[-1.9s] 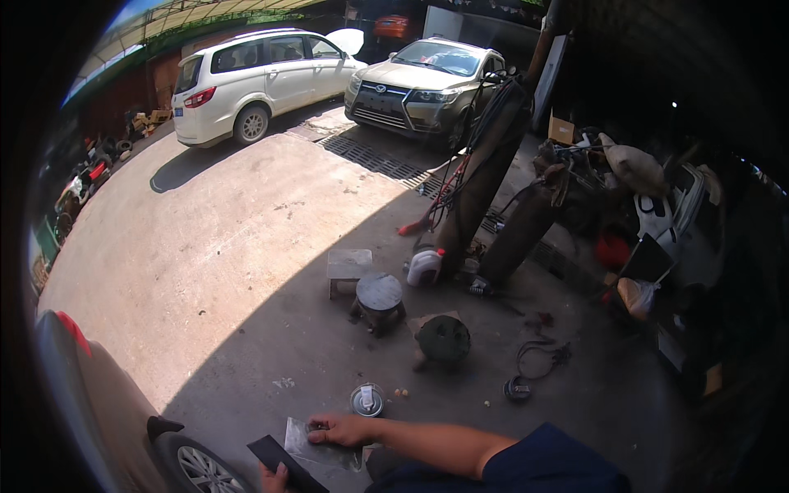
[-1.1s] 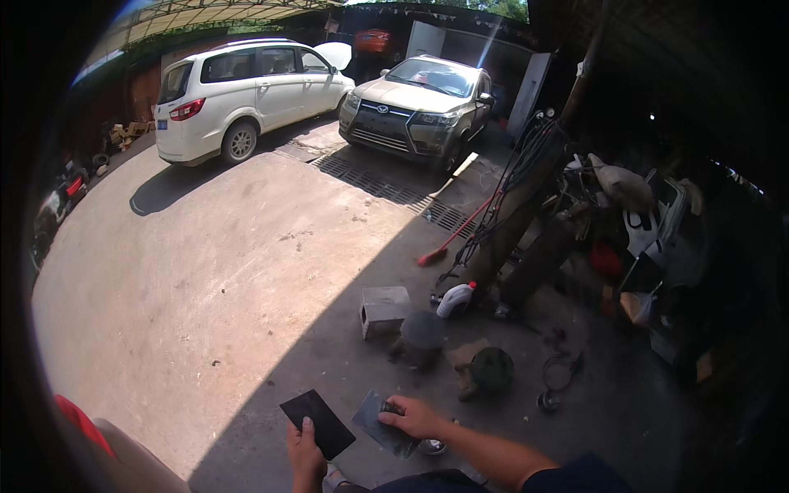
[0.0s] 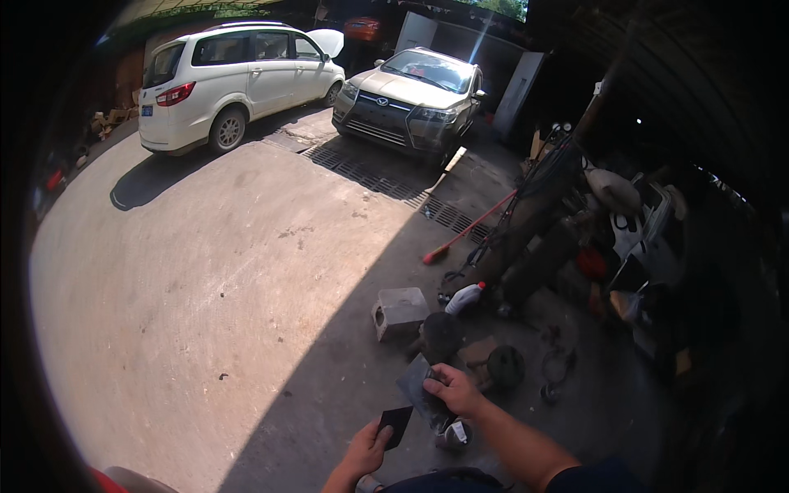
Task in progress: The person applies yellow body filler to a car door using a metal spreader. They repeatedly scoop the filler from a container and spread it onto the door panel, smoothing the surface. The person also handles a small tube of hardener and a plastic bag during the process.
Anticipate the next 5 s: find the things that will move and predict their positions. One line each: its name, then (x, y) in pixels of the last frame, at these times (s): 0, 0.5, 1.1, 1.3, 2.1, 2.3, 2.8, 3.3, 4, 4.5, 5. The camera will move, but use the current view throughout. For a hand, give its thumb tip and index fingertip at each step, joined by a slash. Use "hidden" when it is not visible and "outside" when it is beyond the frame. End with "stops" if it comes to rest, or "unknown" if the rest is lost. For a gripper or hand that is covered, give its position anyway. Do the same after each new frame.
dark rectangular metal scraper plate: (393, 428) (355, 383) (353, 304) (348, 289) (330, 277) (337, 288) (336, 300) (323, 302) (337, 311) (360, 314) (394, 324)
metal putty spreader with dark grip: (424, 389) (410, 412) (392, 339) (385, 317) (335, 315) (344, 313) (375, 291) (367, 288) (378, 297) (384, 313) (434, 357)
left hand: (386, 427)/(388, 417) (357, 381)/(345, 364) (355, 302)/(352, 291) (349, 287)/(351, 279) (328, 275)/(335, 272) (335, 285)/(342, 281) (335, 296)/(346, 294) (332, 289)/(329, 304) (348, 296)/(343, 304) (373, 301)/(370, 303) (419, 297)/(403, 318)
right hand: (424, 387)/(421, 380) (406, 409)/(390, 394) (389, 330)/(389, 337) (386, 316)/(387, 319) (329, 311)/(337, 315) (338, 305)/(346, 310) (377, 290)/(379, 297) (366, 292)/(369, 294) (374, 300)/(377, 305) (387, 313)/(390, 318) (437, 354)/(438, 361)

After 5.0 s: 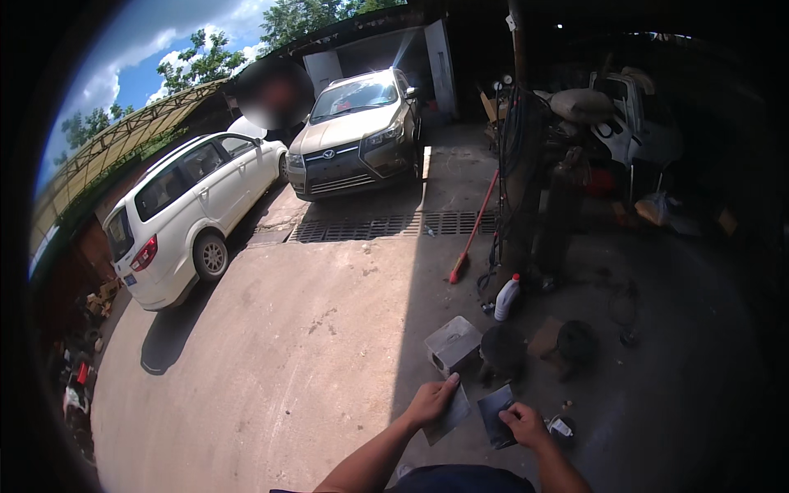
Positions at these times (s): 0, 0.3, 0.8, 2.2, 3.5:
dark rectangular metal scraper plate: (445, 413) (465, 421) (475, 430) (445, 431) (465, 379)
metal putty spreader with dark grip: (499, 417) (505, 426) (505, 429) (522, 403) (493, 399)
left hand: (455, 377)/(451, 399) (479, 387)/(471, 395) (493, 401)/(491, 400) (469, 407)/(469, 408) (466, 372)/(463, 357)
right hand: (500, 415)/(505, 417) (504, 426)/(509, 421) (497, 428)/(497, 420) (524, 398)/(523, 402) (489, 407)/(486, 386)

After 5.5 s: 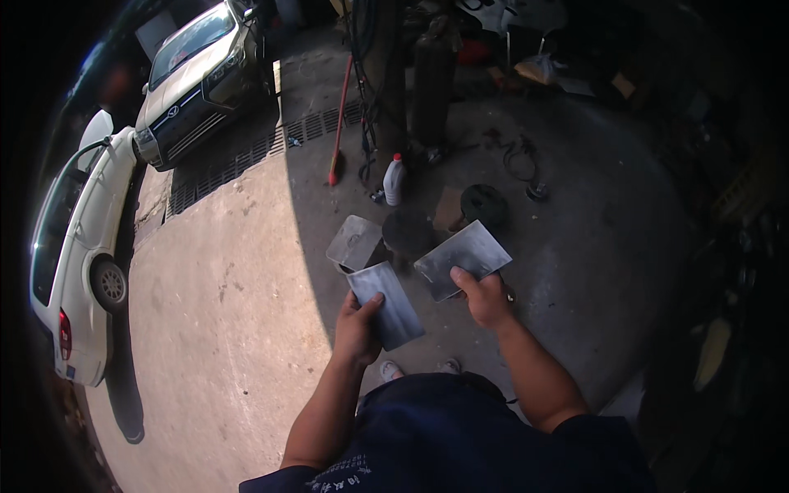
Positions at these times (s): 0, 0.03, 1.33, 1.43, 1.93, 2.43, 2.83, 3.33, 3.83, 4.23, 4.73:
dark rectangular metal scraper plate: (386, 306) (387, 307) (392, 309) (396, 313) (375, 296) (385, 301) (386, 298) (382, 292) (362, 285) (417, 313) (367, 295)
metal putty spreader with dark grip: (462, 260) (462, 261) (442, 306) (445, 303) (447, 302) (438, 299) (441, 295) (434, 292) (446, 296) (418, 235) (434, 322)
left hand: (380, 296)/(378, 281) (382, 297)/(380, 281) (390, 295)/(379, 283) (393, 297)/(380, 282) (377, 287)/(366, 273) (385, 287)/(371, 272) (385, 287)/(374, 270) (380, 283)/(370, 266) (363, 273)/(353, 255) (416, 299)/(413, 278) (370, 287)/(363, 271)
right hand: (456, 271)/(451, 259) (453, 275)/(448, 263) (432, 312)/(423, 289) (431, 308)/(422, 285) (429, 306)/(421, 279) (422, 307)/(414, 278) (423, 313)/(414, 288) (423, 309)/(414, 272) (440, 305)/(436, 277) (430, 236)/(421, 221) (441, 311)/(442, 299)

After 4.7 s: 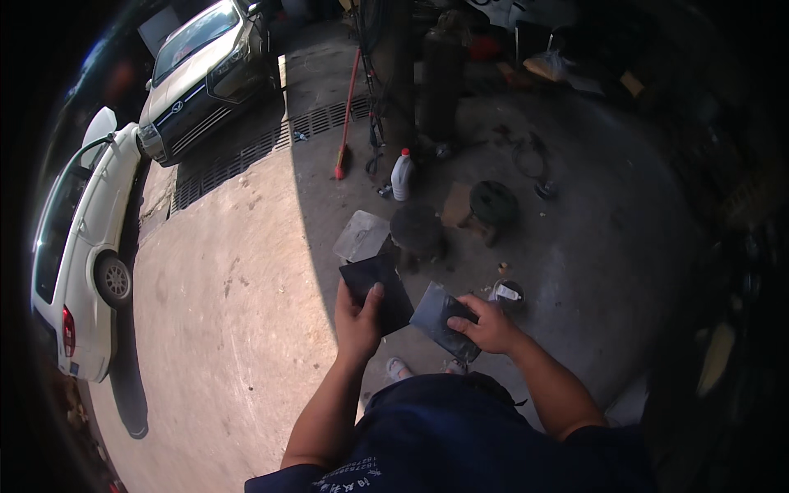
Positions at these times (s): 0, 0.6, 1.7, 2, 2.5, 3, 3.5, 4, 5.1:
dark rectangular metal scraper plate: (377, 295) (370, 314) (480, 367) (507, 358) (581, 329) (585, 322) (597, 323) (605, 322) (609, 311)
metal putty spreader with dark grip: (445, 322) (452, 291) (567, 336) (592, 338) (615, 331) (605, 325) (602, 330) (604, 329) (616, 362)
left hand: (381, 287)/(374, 269) (369, 288)/(380, 299) (505, 335)/(496, 333) (525, 330)/(516, 323) (586, 323)/(584, 307) (587, 320)/(584, 307) (596, 326)/(595, 316) (605, 324)/(607, 312) (613, 308)/(612, 293)
right hand: (453, 311)/(454, 298) (456, 290)/(462, 277) (575, 331)/(571, 325) (599, 340)/(596, 335) (614, 340)/(614, 327) (600, 338)/(604, 318) (595, 344)/(602, 320) (597, 349)/(605, 327) (623, 361)/(623, 341)

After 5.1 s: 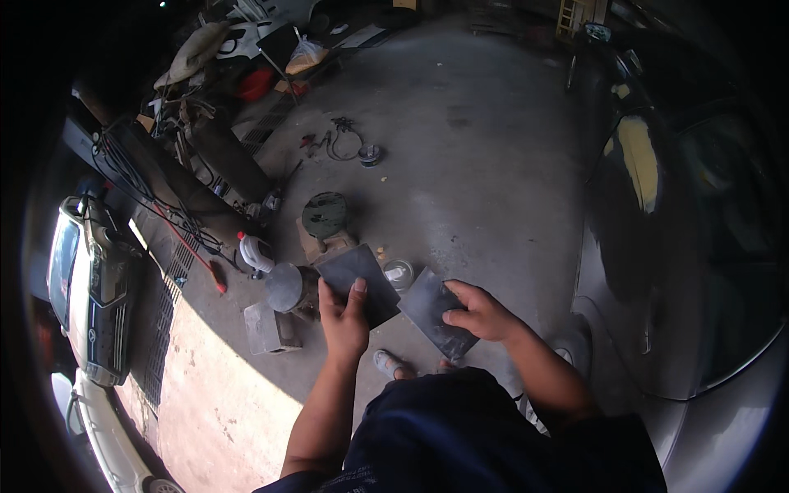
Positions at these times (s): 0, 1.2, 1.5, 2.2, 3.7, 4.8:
dark rectangular metal scraper plate: (360, 287) (420, 338) (412, 347) (384, 337) (330, 291) (338, 288)
metal putty spreader with dark grip: (439, 313) (481, 319) (477, 297) (400, 321) (332, 305) (344, 304)
small white hardener tube: (393, 274) (393, 274) (393, 274) (393, 274) (414, 258) (432, 289)
left hand: (361, 282)/(351, 268) (444, 312)/(445, 316) (430, 325)/(423, 335) (390, 322)/(391, 327) (319, 292)/(325, 296) (330, 289)/(334, 297)
right hand: (445, 308)/(434, 284) (485, 320)/(480, 301) (481, 295)/(479, 294) (404, 310)/(411, 318) (412, 266)/(415, 258) (412, 269)/(414, 267)

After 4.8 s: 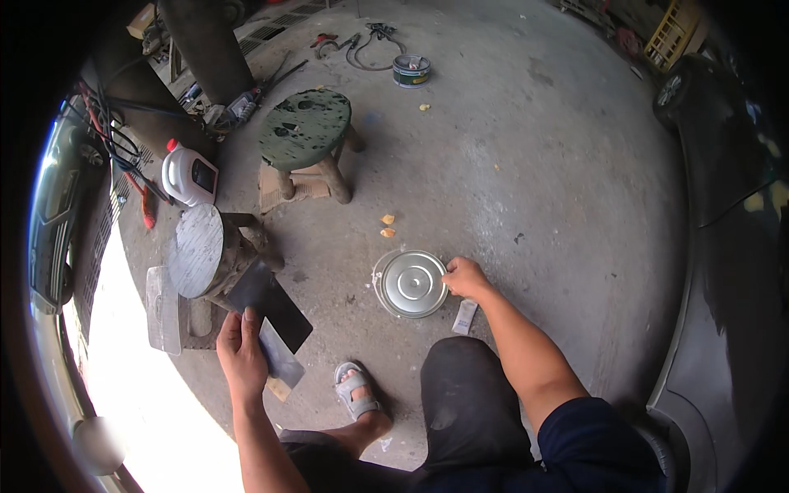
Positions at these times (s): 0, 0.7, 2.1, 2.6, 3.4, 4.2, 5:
dark rectangular metal scraper plate: (269, 307) (287, 295) (241, 337) (239, 347) (234, 357) (263, 344) (386, 322)
metal putty spreader with dark grip: (279, 355) (288, 342) (463, 271) (423, 280) (415, 283) (420, 282) (480, 294)
round metal can lid: (413, 282) (524, 294) (503, 313) stops
left hand: (248, 307)/(256, 328) (263, 290)/(268, 313) (217, 299)/(248, 289) (200, 319)/(239, 291) (204, 331)/(238, 309) (244, 311)/(265, 306) (374, 322)/(379, 286)
right hand: (445, 276)/(448, 272) (522, 309)/(528, 300) (475, 274)/(474, 258) (425, 277)/(426, 268) (417, 279)/(404, 271) (430, 277)/(420, 271) (531, 303)/(531, 299)

